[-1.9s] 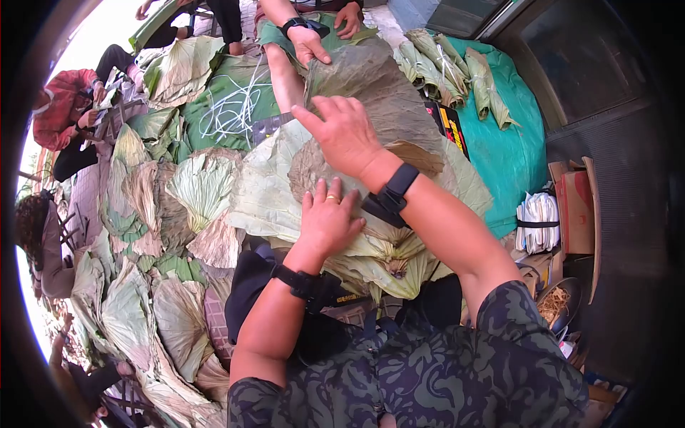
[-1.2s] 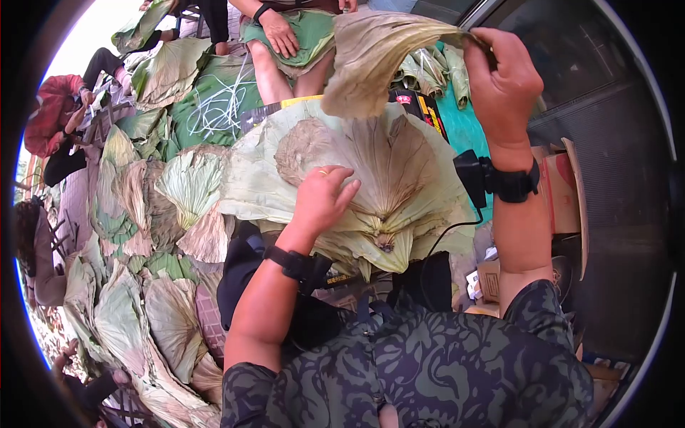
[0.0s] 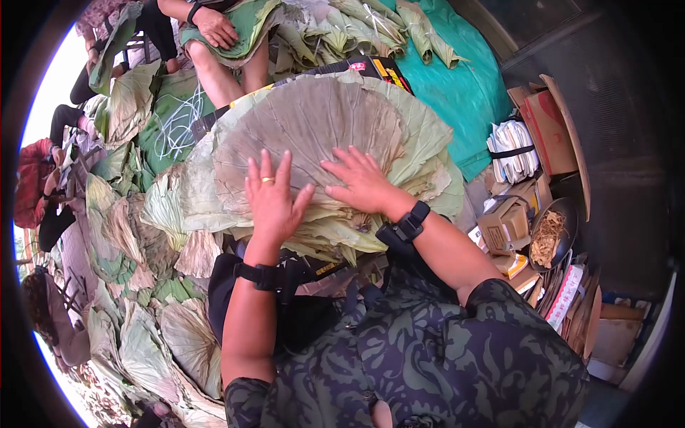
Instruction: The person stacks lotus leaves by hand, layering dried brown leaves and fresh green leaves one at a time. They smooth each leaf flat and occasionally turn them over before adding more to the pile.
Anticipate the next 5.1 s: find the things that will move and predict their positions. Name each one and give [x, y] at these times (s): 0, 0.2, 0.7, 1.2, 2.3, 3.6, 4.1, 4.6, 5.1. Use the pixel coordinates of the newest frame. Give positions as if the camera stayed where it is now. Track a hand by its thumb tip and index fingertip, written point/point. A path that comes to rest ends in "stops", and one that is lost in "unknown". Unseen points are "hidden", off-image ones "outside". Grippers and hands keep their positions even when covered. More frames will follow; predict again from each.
left hand: [302, 181]/[276, 148] [320, 197]/[302, 164] [320, 196]/[302, 164] [309, 196]/[291, 167] [321, 205]/[307, 175] unknown
right hand: [329, 193]/[328, 162] [329, 190]/[327, 160] [362, 153]/[364, 128] [323, 219]/[316, 178] [324, 218]/[317, 177] [323, 218]/[316, 177] [322, 218]/[315, 177] [322, 218]/[315, 177] [325, 195]/[325, 147]

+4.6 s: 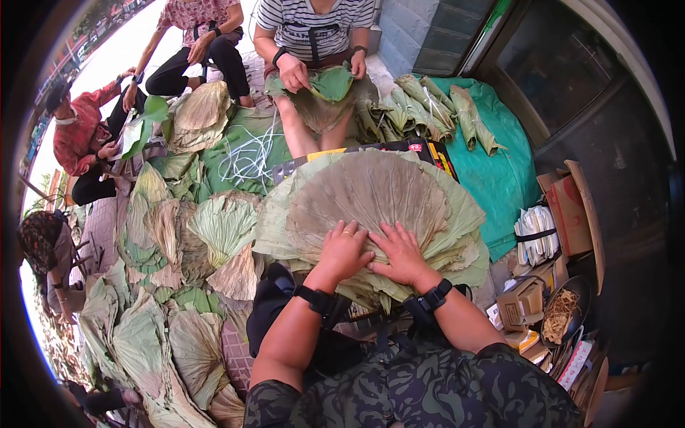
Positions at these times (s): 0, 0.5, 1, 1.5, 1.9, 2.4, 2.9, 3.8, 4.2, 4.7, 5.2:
fresh green lotus leaf: [327, 82] [327, 82] [327, 82] [384, 163] [401, 94] [381, 193] [373, 205] [365, 201] [359, 208] [359, 207] [356, 211]
right hand: [371, 267]/[372, 233] [380, 247]/[387, 210] [325, 196]/[318, 167] [324, 180]/[327, 175] [477, 108]/[470, 96] [398, 236]/[402, 226] [426, 231]/[429, 216] [424, 230]/[424, 225] [425, 231]/[424, 224] [382, 192]/[380, 181] [372, 158]/[367, 147]

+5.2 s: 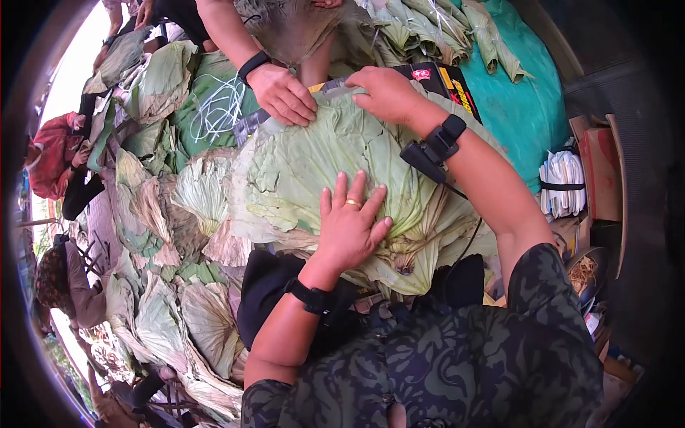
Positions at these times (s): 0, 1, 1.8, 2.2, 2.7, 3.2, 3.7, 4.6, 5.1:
fresh green lotus leaf: [348, 158] [361, 150] [373, 153] [376, 155] [374, 150] [362, 141] stops
left hand: [386, 221]/[379, 187] [388, 221]/[383, 187] [389, 225]/[379, 184] [392, 230]/[385, 190] [392, 229]/[383, 191] [326, 205]/[297, 176] [407, 259]/[402, 211] [397, 248]/[395, 203] [404, 249]/[400, 201]
right hand: [357, 98]/[349, 83] [439, 115]/[446, 104] [481, 176]/[481, 168] [475, 184]/[480, 171] [419, 181]/[425, 151] [392, 205]/[390, 174] [389, 205]/[388, 173] [443, 215]/[441, 207] [447, 216]/[445, 216]

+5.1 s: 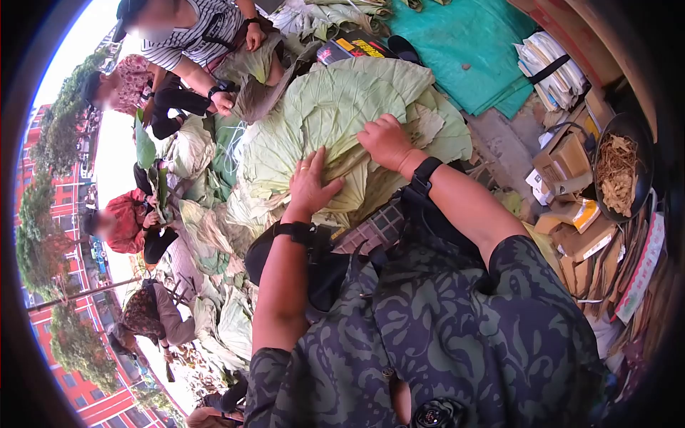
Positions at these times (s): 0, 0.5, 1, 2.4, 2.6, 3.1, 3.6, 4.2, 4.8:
dried tan-brown lotus leaf: [260, 96] [260, 96] [249, 85] [290, 140] [282, 141] [291, 142] [290, 136] [305, 139] [289, 153]
left hand: [342, 180]/[324, 146] [331, 181]/[315, 154] [301, 174]/[288, 157] [271, 167]/[257, 166] [271, 167]/[248, 169] [266, 183]/[258, 183] [308, 167]/[294, 150] stops
right hand: [367, 140]/[367, 141] [312, 119]/[312, 106] [253, 106]/[257, 99] [322, 181]/[337, 178] [287, 187]/[282, 162] [306, 193]/[299, 164] [308, 187]/[305, 164] [349, 113]/[353, 90] [311, 115]/[308, 96]

